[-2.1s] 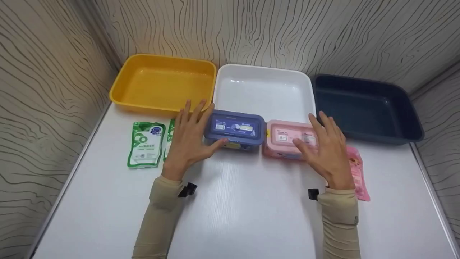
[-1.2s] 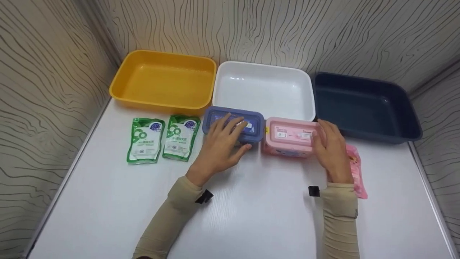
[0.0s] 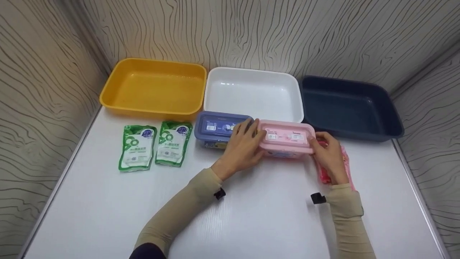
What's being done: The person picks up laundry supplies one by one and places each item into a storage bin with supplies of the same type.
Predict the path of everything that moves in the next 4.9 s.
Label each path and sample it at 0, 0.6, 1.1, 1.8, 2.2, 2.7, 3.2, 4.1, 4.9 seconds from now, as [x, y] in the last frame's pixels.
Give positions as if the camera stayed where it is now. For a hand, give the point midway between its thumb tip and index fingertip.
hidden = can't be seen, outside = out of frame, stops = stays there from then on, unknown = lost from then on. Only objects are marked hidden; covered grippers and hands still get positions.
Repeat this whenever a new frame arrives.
pink lidded laundry pod box: [286, 138] [288, 139] [290, 138] [291, 136] [290, 134] [291, 127] [290, 115] [287, 101] [277, 99]
left hand: [271, 147] [273, 149] [276, 147] [272, 138] [267, 133] [267, 127] [266, 115] [263, 98] [254, 97]
right hand: [316, 141] [319, 142] [324, 142] [326, 140] [325, 137] [325, 129] [324, 121] [321, 106] [309, 103]

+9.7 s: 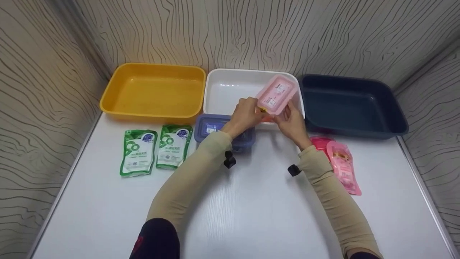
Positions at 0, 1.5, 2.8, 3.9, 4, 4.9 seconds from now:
blue lidded laundry pod box: [225, 131] [225, 131] [225, 132] [225, 136] [225, 137] [228, 141]
left hand: [271, 117] [277, 123] [213, 125] [210, 137] [210, 138] [211, 151]
right hand: [285, 113] [300, 116] [268, 130] [259, 139] [260, 140] [263, 138]

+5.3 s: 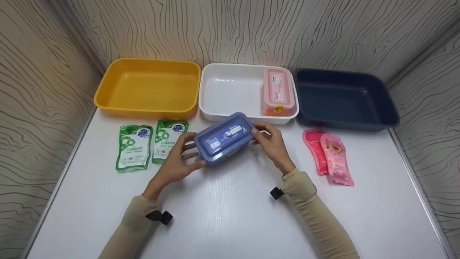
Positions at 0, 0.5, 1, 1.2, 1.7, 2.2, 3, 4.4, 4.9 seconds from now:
blue lidded laundry pod box: [225, 139] [227, 142] [228, 143] [229, 143] [229, 143] [231, 144] [236, 148] [240, 148] [241, 147]
left hand: [207, 154] [209, 158] [213, 154] [215, 143] [215, 144] [216, 146] [223, 155] [231, 150] [231, 148]
right hand: [258, 133] [260, 137] [262, 140] [258, 147] [250, 154] [251, 153] [258, 155] [262, 153] [262, 150]

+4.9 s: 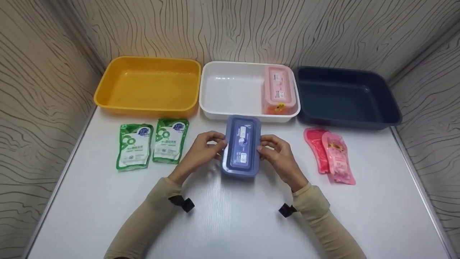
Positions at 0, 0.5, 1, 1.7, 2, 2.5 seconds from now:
blue lidded laundry pod box: [241, 146] [244, 141] [245, 132] [245, 113] [246, 106] [248, 88]
left hand: [232, 147] [233, 143] [233, 132] [234, 119] [235, 111] [237, 94]
right hand: [263, 149] [266, 144] [267, 135] [268, 119] [269, 111] [271, 94]

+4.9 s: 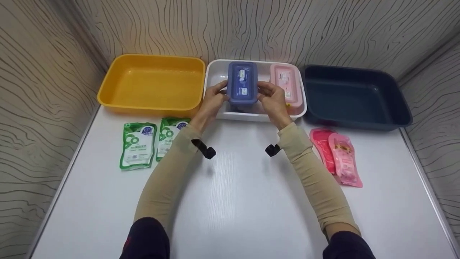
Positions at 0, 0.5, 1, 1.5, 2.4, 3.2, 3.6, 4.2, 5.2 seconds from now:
light pink detergent pouch: [345, 160] [345, 160] [345, 160] [345, 160] [345, 160] [345, 159] [345, 159] [347, 163] [356, 159]
left hand: [233, 95] [232, 97] [235, 97] [241, 102] [264, 120] [290, 138] [303, 141] [314, 134] [315, 132]
right hand: [262, 97] [260, 102] [267, 103] [278, 112] [326, 134] [348, 154] [352, 166] [355, 177] [368, 169]

